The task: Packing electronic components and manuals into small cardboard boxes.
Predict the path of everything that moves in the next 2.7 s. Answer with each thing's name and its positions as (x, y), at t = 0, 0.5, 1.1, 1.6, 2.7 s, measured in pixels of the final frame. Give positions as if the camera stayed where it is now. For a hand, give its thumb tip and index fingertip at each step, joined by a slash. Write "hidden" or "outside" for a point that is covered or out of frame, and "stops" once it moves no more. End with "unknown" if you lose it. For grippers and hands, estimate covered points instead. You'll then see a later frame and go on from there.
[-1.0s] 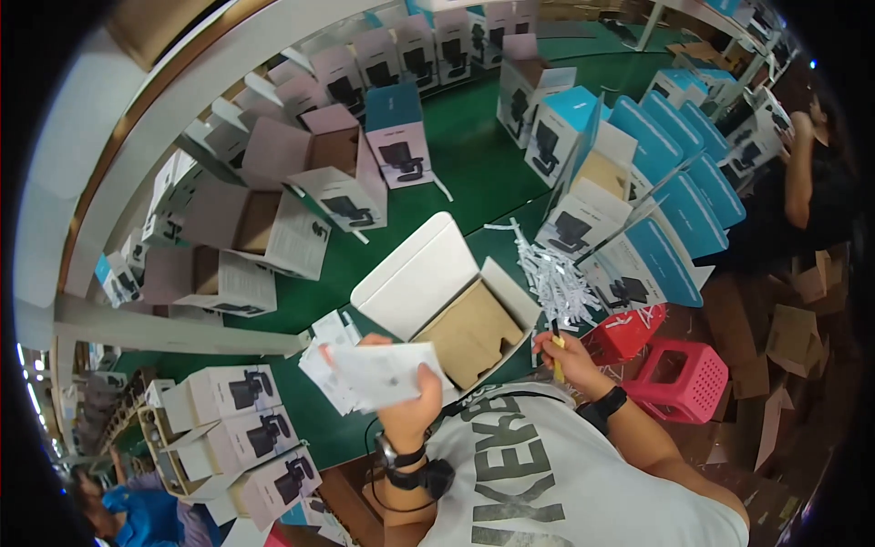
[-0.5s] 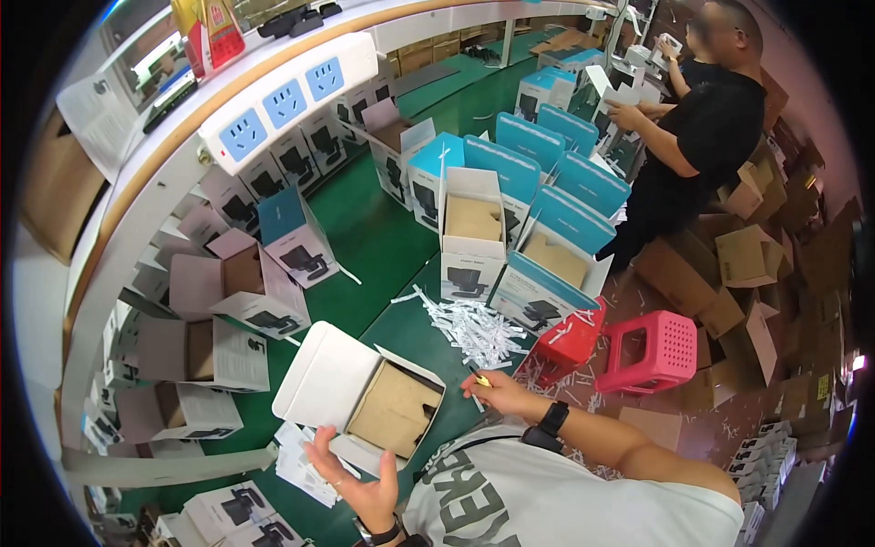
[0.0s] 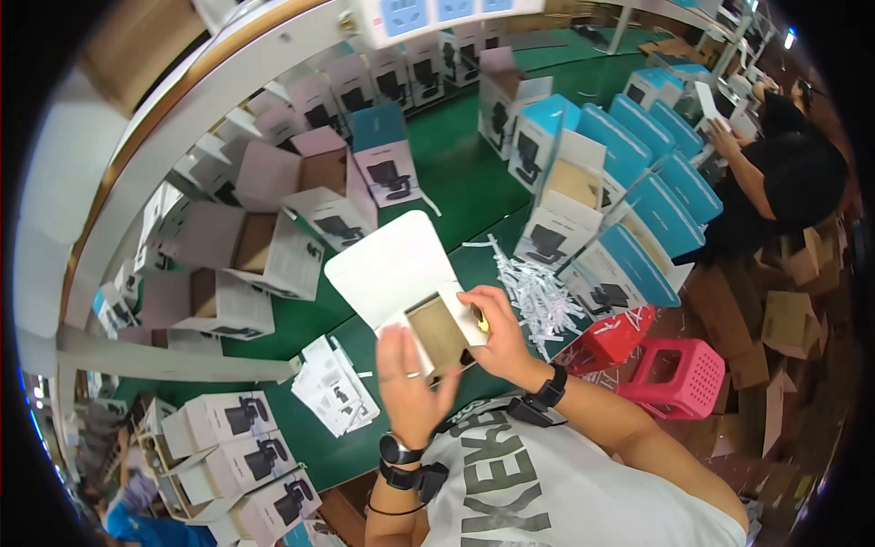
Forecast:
yellow utility knife: (480, 319) (473, 312) (490, 295) (485, 311) (395, 355)
left hand: (437, 365)/(393, 329) (471, 372)/(440, 329) (470, 374)/(441, 331) (469, 374)/(442, 335) (462, 386)/(458, 367)
right hand: (458, 339)/(462, 289) (479, 321)/(473, 308) (476, 300)/(477, 291) (471, 328)/(471, 307) (395, 366)/(389, 351)

